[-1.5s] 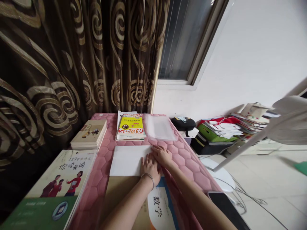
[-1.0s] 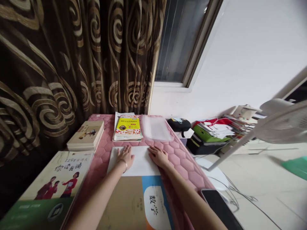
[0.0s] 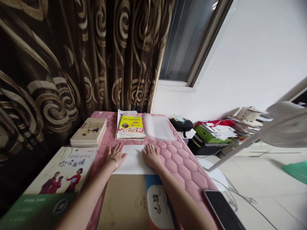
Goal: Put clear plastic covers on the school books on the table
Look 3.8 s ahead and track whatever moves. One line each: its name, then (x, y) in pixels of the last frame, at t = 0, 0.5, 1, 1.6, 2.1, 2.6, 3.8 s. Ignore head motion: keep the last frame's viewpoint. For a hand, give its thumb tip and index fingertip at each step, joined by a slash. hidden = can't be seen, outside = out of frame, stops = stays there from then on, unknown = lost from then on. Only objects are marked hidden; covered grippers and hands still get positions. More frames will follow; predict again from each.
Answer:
left hand: (126, 153)/(124, 145) (121, 153)/(119, 145) (127, 152)/(129, 146) (131, 148)/(130, 143) (132, 145)/(130, 142) (114, 155)/(112, 152) (104, 169)/(93, 173)
right hand: (143, 150)/(146, 145) (146, 151)/(149, 145) (136, 185)/(134, 172) outside outside/(119, 228) (162, 212)/(155, 209) (165, 174)/(160, 178)

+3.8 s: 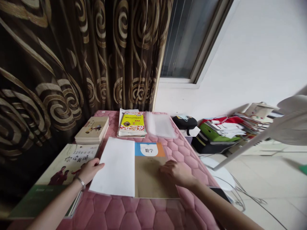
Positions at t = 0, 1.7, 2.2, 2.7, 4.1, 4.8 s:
blue math textbook: (134, 169) hidden (149, 169) (150, 171) (145, 164) (143, 167)

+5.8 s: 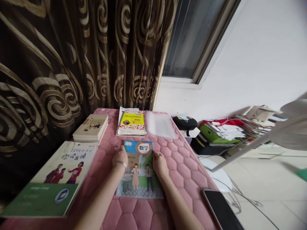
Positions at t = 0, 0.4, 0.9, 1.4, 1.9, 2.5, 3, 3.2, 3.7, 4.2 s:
left hand: (121, 152)/(123, 150) (120, 153)/(122, 151) (150, 155)/(151, 147) (136, 149)/(134, 141) (153, 179)/(150, 166) (120, 181)/(125, 171) (120, 177)/(121, 166) (119, 178)/(122, 166) (117, 179)/(118, 169) (113, 180)/(117, 169)
right hand: (155, 154)/(152, 151) (155, 155)/(151, 152) (155, 156)/(152, 151) (154, 156)/(152, 152) (155, 156)/(152, 152) (155, 160)/(156, 156) (157, 166)/(154, 167) (157, 167)/(155, 167) (157, 166)/(156, 168) (156, 164)/(155, 169)

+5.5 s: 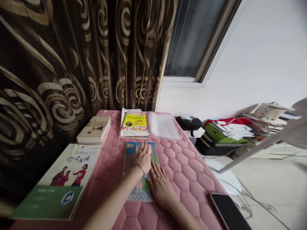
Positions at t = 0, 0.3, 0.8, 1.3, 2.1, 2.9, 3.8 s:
blue math textbook: (141, 170) (139, 170) (142, 170) (140, 170) (142, 169) (143, 169) (143, 162)
left hand: (148, 156)/(148, 145) (137, 149)/(135, 142) (133, 149)/(131, 142) (134, 148)/(133, 141) (131, 180)/(133, 167) (131, 179)/(133, 167) (113, 169)/(119, 167)
right hand: (147, 178)/(148, 165) (148, 179)/(149, 166) (140, 149)/(141, 142) (142, 177)/(143, 165) (158, 163)/(159, 157) (151, 163)/(151, 162) (146, 177)/(141, 173)

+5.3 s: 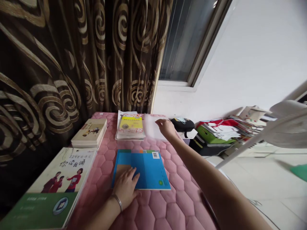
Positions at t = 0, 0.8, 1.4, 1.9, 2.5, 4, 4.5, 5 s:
blue math textbook: (140, 169) (140, 185) (141, 187) (139, 184) (139, 183) (140, 179) stops
clear plastic book cover: (141, 128) (136, 137) (132, 145) (132, 145) (132, 145) (134, 137) (136, 146) (136, 146)
left hand: (139, 191)/(140, 175) (136, 211)/(140, 197) (138, 217)/(139, 196) (137, 216)/(139, 197) (117, 191)/(122, 187) (122, 136)/(121, 136) (120, 150)/(118, 144) (121, 154)/(118, 143)
right hand: (157, 122)/(156, 123) (152, 130)/(152, 131) (149, 132)/(148, 129) (156, 218)/(149, 199) (159, 193)/(158, 196) (127, 167)/(124, 154) (125, 170)/(123, 157) (125, 171)/(122, 158)

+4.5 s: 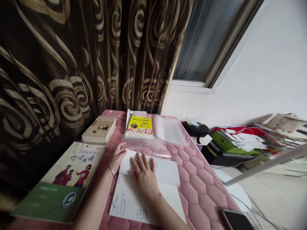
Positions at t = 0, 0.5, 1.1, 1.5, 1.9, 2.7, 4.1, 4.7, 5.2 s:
right hand: (132, 171)/(131, 157) (133, 171)/(130, 158) (132, 172)/(131, 159) (135, 170)/(130, 158) (157, 157)/(160, 146) (171, 153)/(175, 142) (169, 155)/(169, 152) stops

